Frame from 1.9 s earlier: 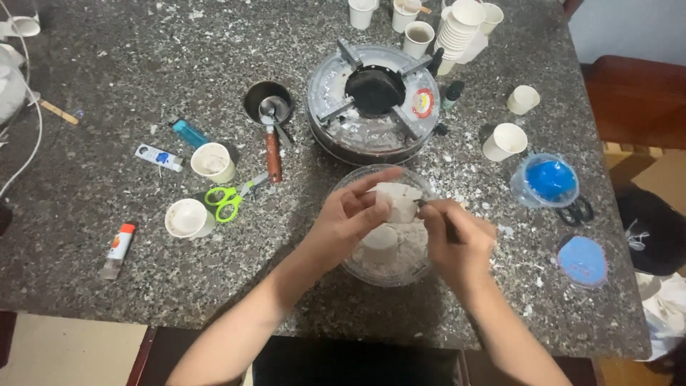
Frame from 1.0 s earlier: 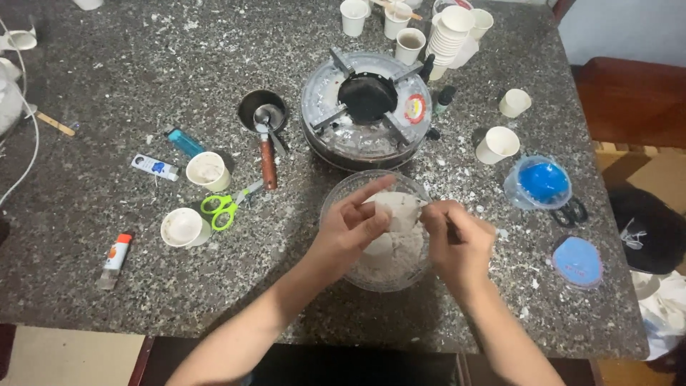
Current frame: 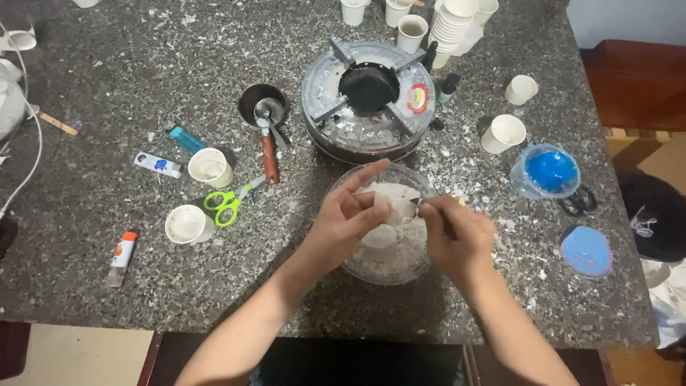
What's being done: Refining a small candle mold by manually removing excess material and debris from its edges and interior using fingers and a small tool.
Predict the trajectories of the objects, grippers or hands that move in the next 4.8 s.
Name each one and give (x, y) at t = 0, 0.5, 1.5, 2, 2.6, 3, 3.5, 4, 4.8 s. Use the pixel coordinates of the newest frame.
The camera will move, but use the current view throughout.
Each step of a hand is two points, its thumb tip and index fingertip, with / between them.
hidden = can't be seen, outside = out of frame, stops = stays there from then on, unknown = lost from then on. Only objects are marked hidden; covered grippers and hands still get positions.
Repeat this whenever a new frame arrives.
small white wax candle: (393, 203) (388, 203) (387, 191) (387, 196) (394, 202) (389, 196) (393, 198) (399, 200) (389, 188)
small metal blade: (417, 202) (410, 215) (401, 208) (402, 213) (419, 194) (403, 211) (416, 197) (422, 194) (398, 210)
left hand: (387, 212)/(385, 164) (385, 213)/(384, 169) (373, 193)/(379, 163) (372, 190)/(388, 171) (384, 202)/(398, 179) (372, 188)/(388, 173) (382, 195)/(399, 179) (388, 210)/(392, 172) (373, 187)/(388, 164)
right hand: (420, 202)/(416, 214) (416, 211)/(413, 225) (409, 212)/(411, 175) (410, 218)/(408, 183) (423, 200)/(420, 187) (409, 217)/(408, 183) (417, 203)/(415, 184) (425, 197)/(421, 182) (404, 217)/(409, 177)

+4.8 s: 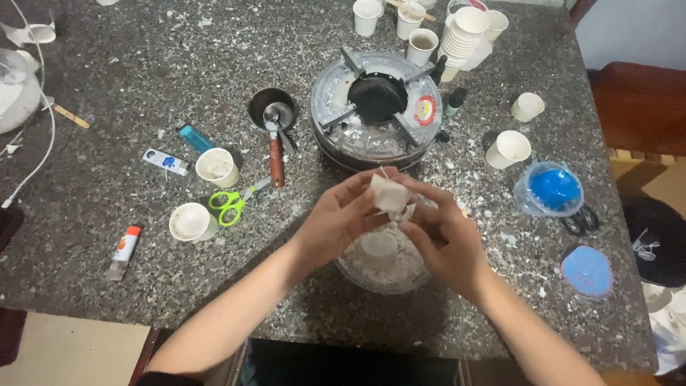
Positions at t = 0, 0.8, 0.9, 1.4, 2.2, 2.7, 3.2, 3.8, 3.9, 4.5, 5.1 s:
small white wax candle: (390, 194) (387, 204) (391, 207) (385, 204) (386, 204) (387, 206) (390, 209) (389, 209) (390, 211) (373, 193) (380, 197)
small metal blade: (399, 217) (408, 206) (412, 204) (401, 221) (401, 216) (401, 220) (407, 216) (401, 225) (406, 225) (401, 220) (396, 215)
left hand: (375, 193)/(391, 171) (374, 199)/(386, 189) (376, 202)/(389, 194) (369, 200)/(380, 188) (374, 203)/(381, 188) (375, 203)/(381, 192) (379, 206)/(385, 196) (378, 208)/(383, 195) (379, 209)/(384, 196) (370, 204)/(364, 170) (383, 220)/(378, 175)
right hand: (404, 224)/(411, 185) (410, 214)/(404, 192) (415, 208)/(408, 192) (408, 232)/(400, 192) (401, 224)/(397, 186) (407, 230)/(403, 194) (415, 224)/(404, 196) (409, 233)/(398, 198) (408, 232)/(396, 199) (419, 212)/(414, 184) (405, 228)/(403, 186)

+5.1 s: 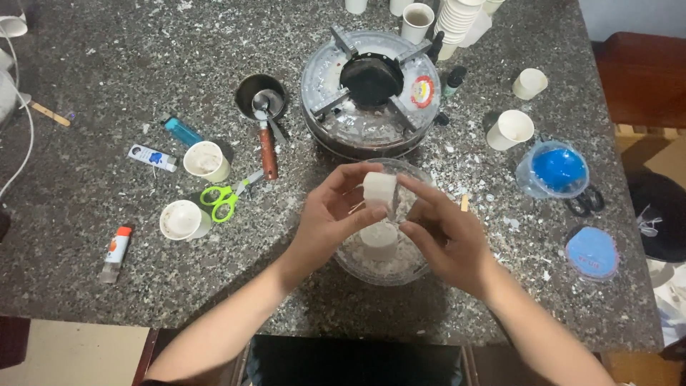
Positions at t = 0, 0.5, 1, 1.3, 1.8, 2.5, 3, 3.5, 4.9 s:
small white wax candle: (379, 192) (386, 200) (394, 210) (386, 200) (396, 215) (394, 210) (354, 175) (364, 182) (388, 203)
small metal blade: (398, 209) (406, 202) (415, 204) (404, 209) (415, 205) (417, 198) hidden hidden hidden
left hand: (384, 216)/(377, 168) (393, 227)/(385, 181) (400, 241)/(394, 191) (392, 228)/(384, 179) (401, 244)/(394, 196) (395, 235)/(391, 188) (368, 196)/(338, 159) (382, 204)/(364, 155) (400, 223)/(390, 176)
right hand: (407, 222)/(404, 179) (412, 212)/(402, 191) (417, 204)/(410, 194) (410, 229)/(397, 181) (409, 203)/(403, 195) (414, 200)/(401, 188) (426, 209)/(415, 173) (393, 210)/(385, 170) (419, 203)/(399, 177)

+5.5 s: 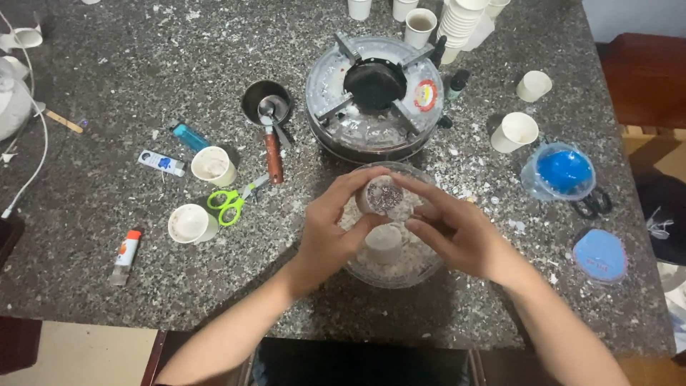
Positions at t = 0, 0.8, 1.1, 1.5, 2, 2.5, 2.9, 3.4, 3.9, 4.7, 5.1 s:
small white wax candle: (381, 196) (374, 191) (374, 194) (373, 192) (379, 204) (382, 203) (377, 199) (370, 205) (368, 211) (368, 214) (370, 217)
left hand: (392, 215)/(380, 170) (390, 209)/(374, 169) (392, 212)/(373, 171) (385, 212)/(369, 169) (390, 220)/(382, 176) (398, 217)/(379, 175) (386, 218)/(381, 172) (385, 225)/(352, 156) (382, 234)/(353, 172) (381, 234)/(352, 175) (383, 242)/(357, 174)
right hand: (412, 225)/(396, 180) (402, 214)/(392, 177) (403, 205)/(389, 178) (409, 218)/(396, 180) (412, 223)/(404, 194) (416, 206)/(404, 191) (412, 218)/(398, 182) (411, 234)/(394, 194) (410, 235)/(392, 195) (410, 239)/(391, 199) (410, 237)/(394, 211)

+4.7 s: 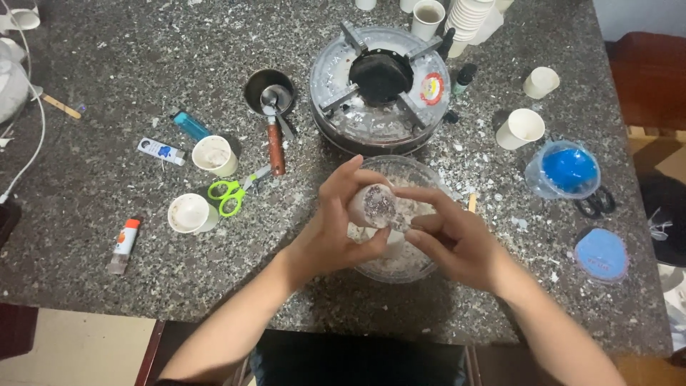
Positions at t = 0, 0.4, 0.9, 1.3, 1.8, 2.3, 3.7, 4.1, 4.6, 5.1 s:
small white wax candle: (373, 206) (375, 210) (379, 208) (379, 202) (383, 207) (381, 202) (375, 194) (378, 197) (380, 201) (379, 193)
left hand: (385, 227)/(358, 166) (387, 235)/(364, 165) (399, 231)/(364, 159) (400, 230)/(365, 155) (404, 235)/(378, 158) (401, 230)/(371, 155) (399, 209)/(374, 165) (397, 212)/(375, 169) (399, 223)/(377, 160) (399, 220)/(379, 158)
right hand: (414, 233)/(396, 191) (414, 230)/(399, 204) (413, 237)/(394, 187) (410, 235)/(397, 183) (418, 229)/(401, 193) (413, 234)/(398, 185) (409, 224)/(397, 182) (411, 229)/(396, 182) (412, 228)/(401, 194) (417, 218)/(403, 186)

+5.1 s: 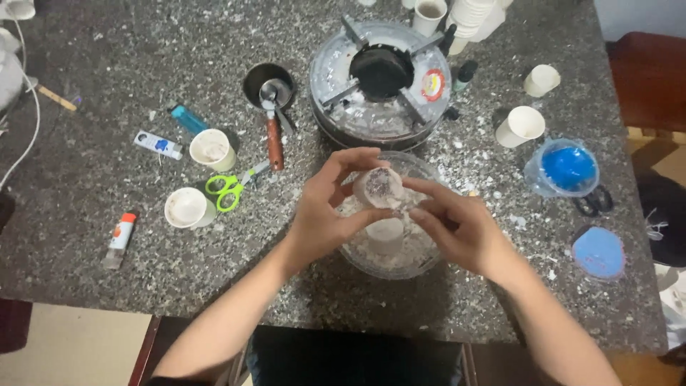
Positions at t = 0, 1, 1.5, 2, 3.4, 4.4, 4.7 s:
left hand: (399, 216)/(380, 152) (400, 216)/(376, 154) (389, 204)/(378, 157) (399, 207)/(387, 159) (399, 217)/(393, 165) (399, 217)/(390, 166) (399, 220)/(394, 171)

